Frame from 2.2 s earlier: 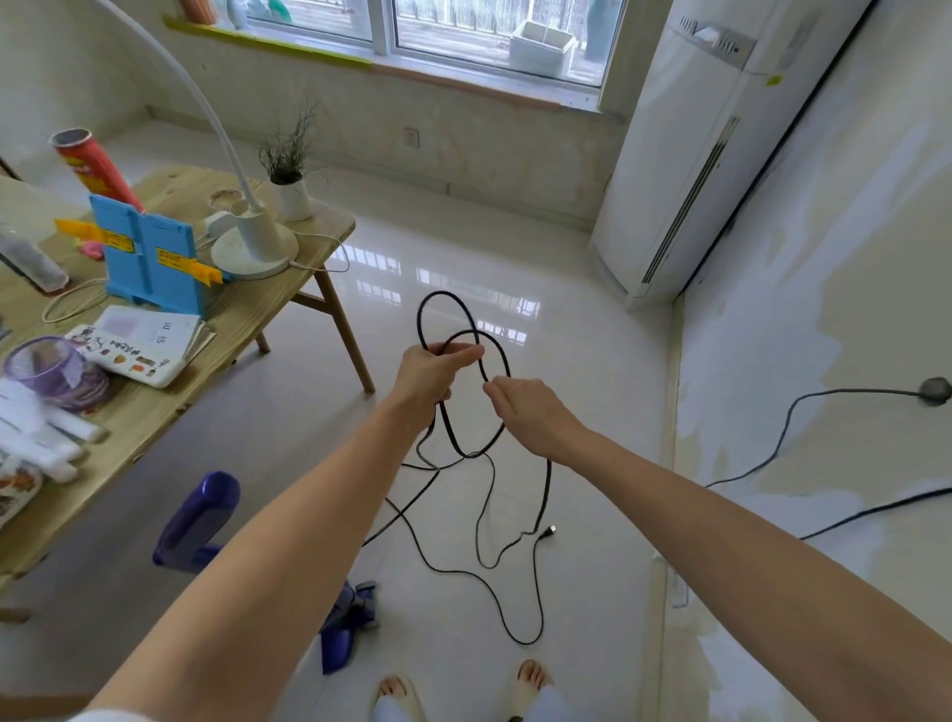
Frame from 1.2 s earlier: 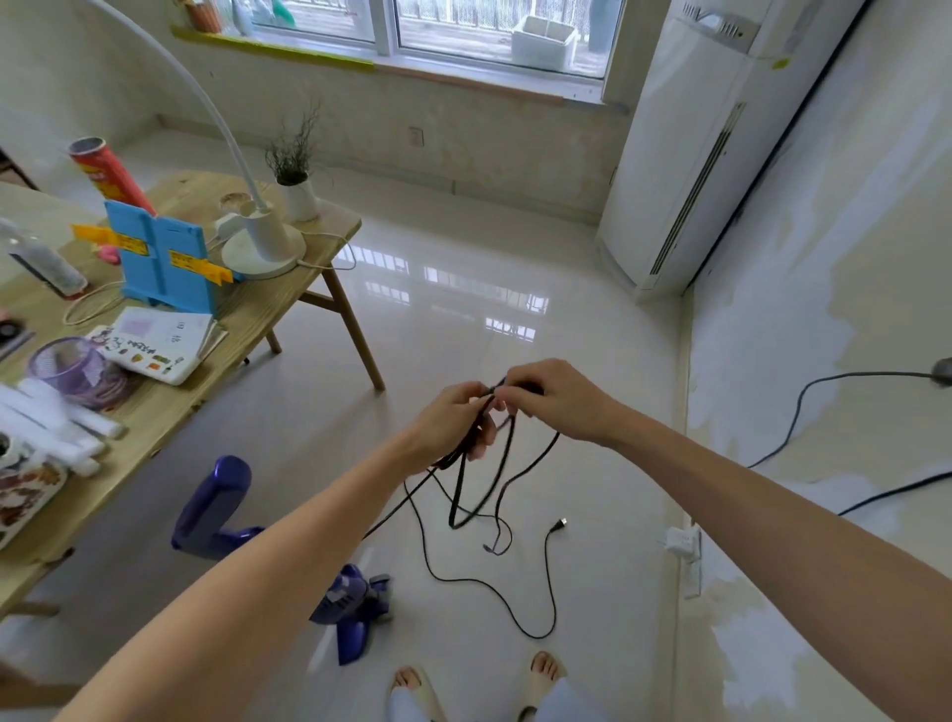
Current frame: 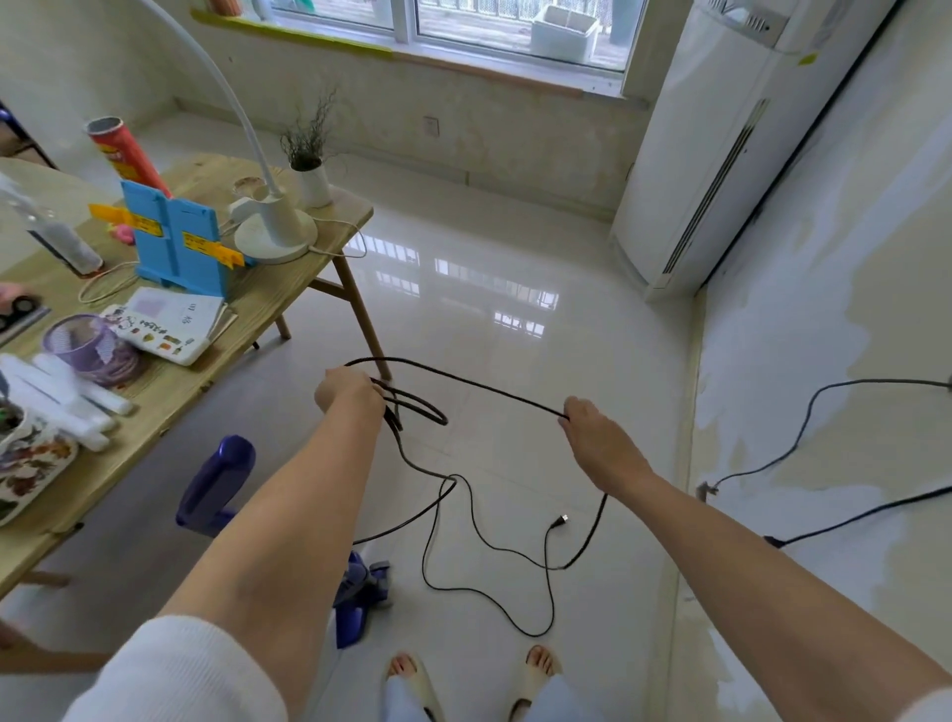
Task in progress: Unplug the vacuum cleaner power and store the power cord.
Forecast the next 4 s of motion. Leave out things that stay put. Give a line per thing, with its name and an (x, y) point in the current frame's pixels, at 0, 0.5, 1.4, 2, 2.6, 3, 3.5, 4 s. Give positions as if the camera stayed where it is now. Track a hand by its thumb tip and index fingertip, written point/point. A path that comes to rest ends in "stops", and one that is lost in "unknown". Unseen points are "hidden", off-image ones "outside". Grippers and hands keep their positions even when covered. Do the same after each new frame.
black power cord: (409, 405) (447, 387) (451, 430) (383, 422) (442, 387) (407, 364) (413, 392) (450, 426)
left hand: (354, 374)/(341, 370) (427, 332)/(440, 353) (461, 352)/(461, 379) (342, 371)/(354, 393) (455, 365)/(440, 381) (401, 330)/(393, 348) (398, 353)/(412, 358) (460, 370)/(460, 395)
right hand: (570, 420)/(574, 428) (491, 435)/(514, 432) (468, 361)/(486, 368) (566, 366)/(588, 391) (467, 399)/(490, 425) (508, 385)/(533, 421) (504, 445)/(511, 445) (468, 382)/(487, 393)

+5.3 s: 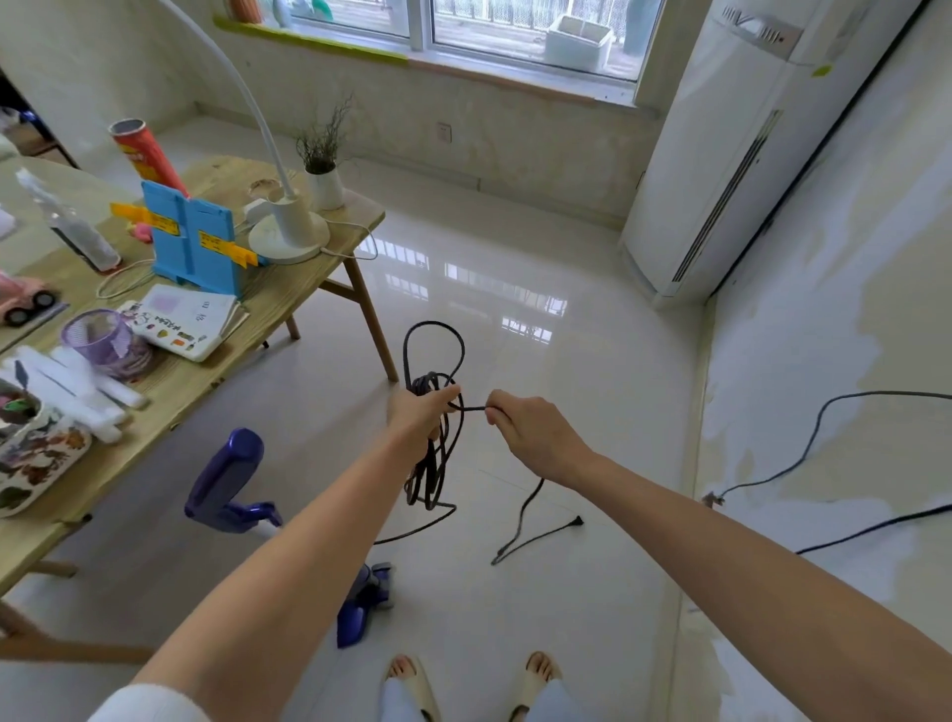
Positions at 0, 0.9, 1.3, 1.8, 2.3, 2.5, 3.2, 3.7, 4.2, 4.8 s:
black power cord: (434, 439) (411, 424) (437, 444) (417, 401) (448, 422) (443, 409) (438, 385) (388, 417) (432, 437) (417, 380)
left hand: (458, 389)/(448, 404) (396, 354)/(414, 376) (455, 383)/(462, 416) (405, 346)/(398, 364) (452, 366)/(453, 389) (459, 374)/(446, 387) (440, 340)/(449, 359) (374, 332)/(388, 361) (456, 374)/(458, 407) (386, 322)/(378, 338)
right hand: (491, 407)/(496, 421) (500, 456)/(506, 456) (452, 401)/(452, 418) (535, 390)/(550, 413) (475, 411)/(489, 431) (467, 409)/(483, 429) (468, 406)/(489, 429) (567, 424)/(542, 419) (467, 389)/(469, 398) (538, 374)/(554, 402)

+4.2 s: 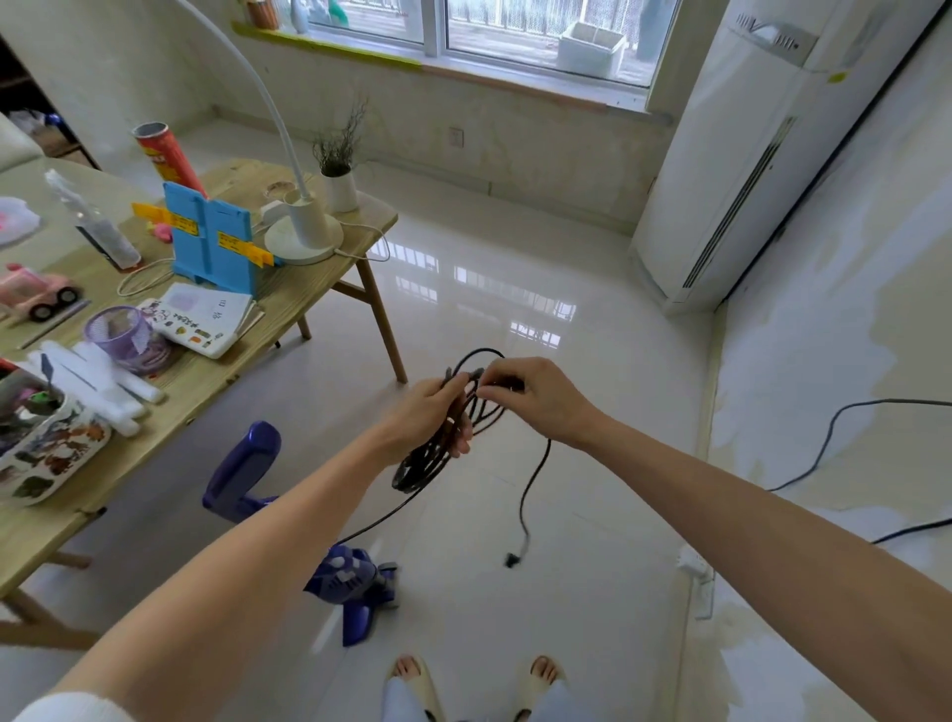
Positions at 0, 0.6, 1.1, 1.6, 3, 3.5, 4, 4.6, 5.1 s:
black power cord: (443, 435) (429, 379) (427, 405) (470, 426) (380, 665) (273, 678) (249, 677) (301, 634) (302, 622)
left hand: (467, 374)/(469, 407) (399, 322)/(392, 338) (427, 337)/(435, 357) (489, 386)/(483, 411) (362, 610)/(363, 627) (287, 620)/(276, 652) (277, 608)/(254, 647) (322, 573)/(307, 609) (324, 571)/(309, 598)
right hand: (478, 389)/(480, 397) (548, 375)/(564, 403) (538, 414)/(547, 423) (502, 402)/(510, 411) (371, 575)/(387, 576) (294, 514)/(300, 513) (266, 509)/(266, 536) (288, 515)/(292, 482) (287, 500)/(286, 493)

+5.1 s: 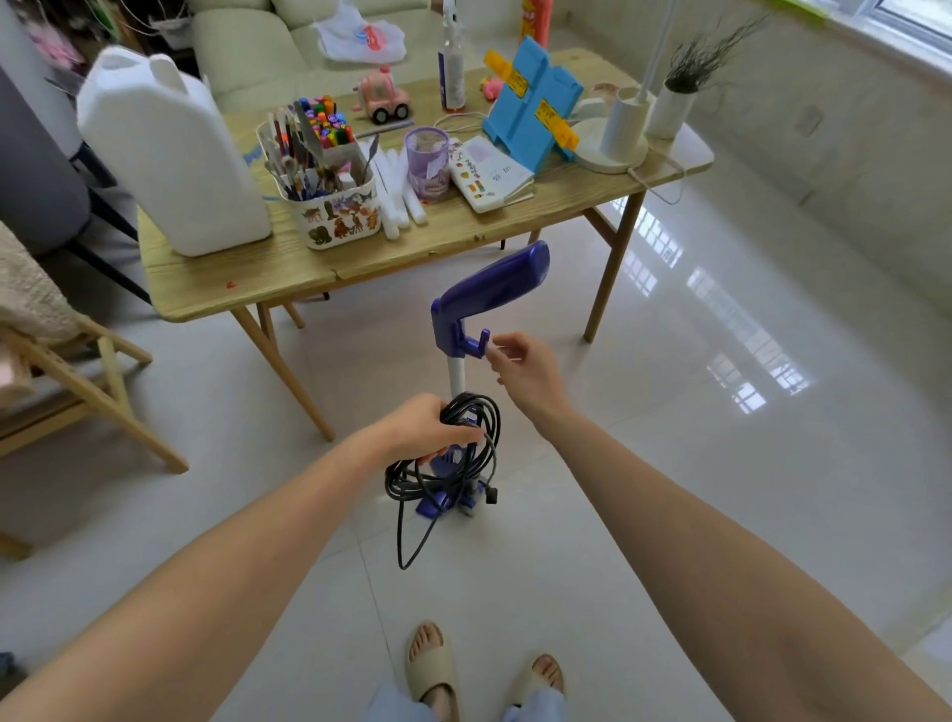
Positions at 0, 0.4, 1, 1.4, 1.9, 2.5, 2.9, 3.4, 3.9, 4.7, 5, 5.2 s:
black power cord: (446, 457) (494, 426) (516, 373) (499, 368) (479, 373) (484, 371) (527, 370) (743, 366) outside outside outside outside
blue stick vacuum cleaner: (457, 384) (457, 384) (457, 384) (457, 384) (457, 384) (459, 433) (469, 390) (679, 374) outside outside outside outside
left hand: (483, 431)/(460, 444) (513, 412)/(513, 419) (474, 340)/(476, 336) (461, 340)/(452, 335) (478, 363)/(424, 332) (481, 320)/(496, 295) (549, 324)/(562, 304) (776, 318)/(773, 303) outside outside outside outside
right hand: (487, 352)/(486, 347) (504, 412)/(496, 375) (506, 316)/(502, 314) (486, 315)/(489, 315) (514, 380)/(520, 330) (511, 284)/(519, 272) (604, 266)/(606, 264) (852, 259)/(837, 263) outside outside outside outside

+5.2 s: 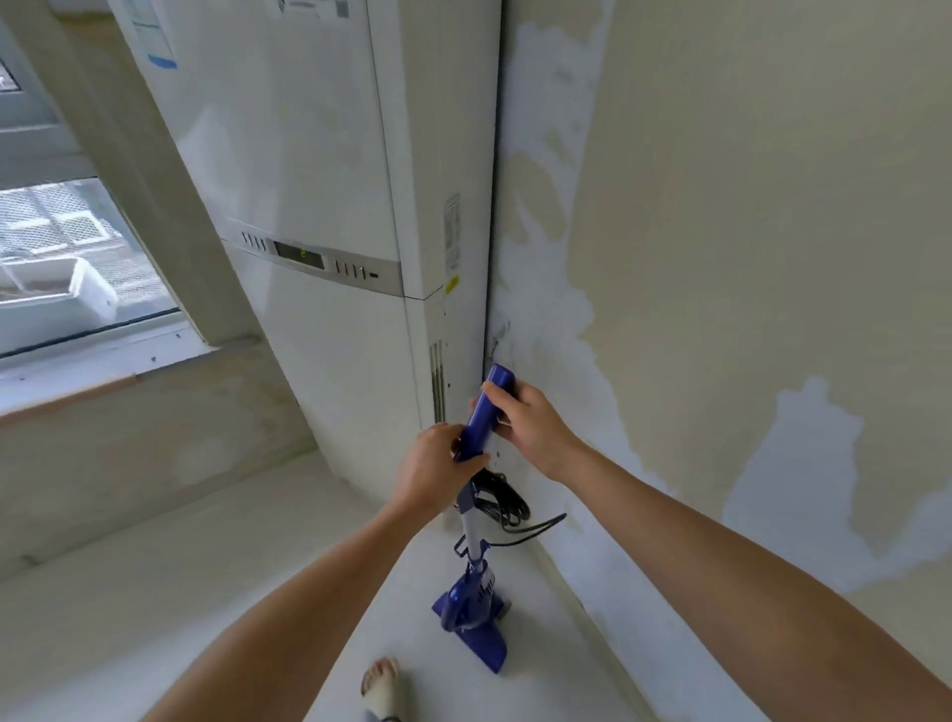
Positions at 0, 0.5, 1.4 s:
black power cord: (500, 500) (501, 392) (538, 367)
blue stick vacuum cleaner: (473, 561) (468, 436) (501, 416)
left hand: (486, 454)/(472, 444) (506, 357)/(496, 354) (541, 338)/(540, 333)
right hand: (485, 388)/(478, 398) (515, 299)/(511, 311) (563, 302)/(559, 316)

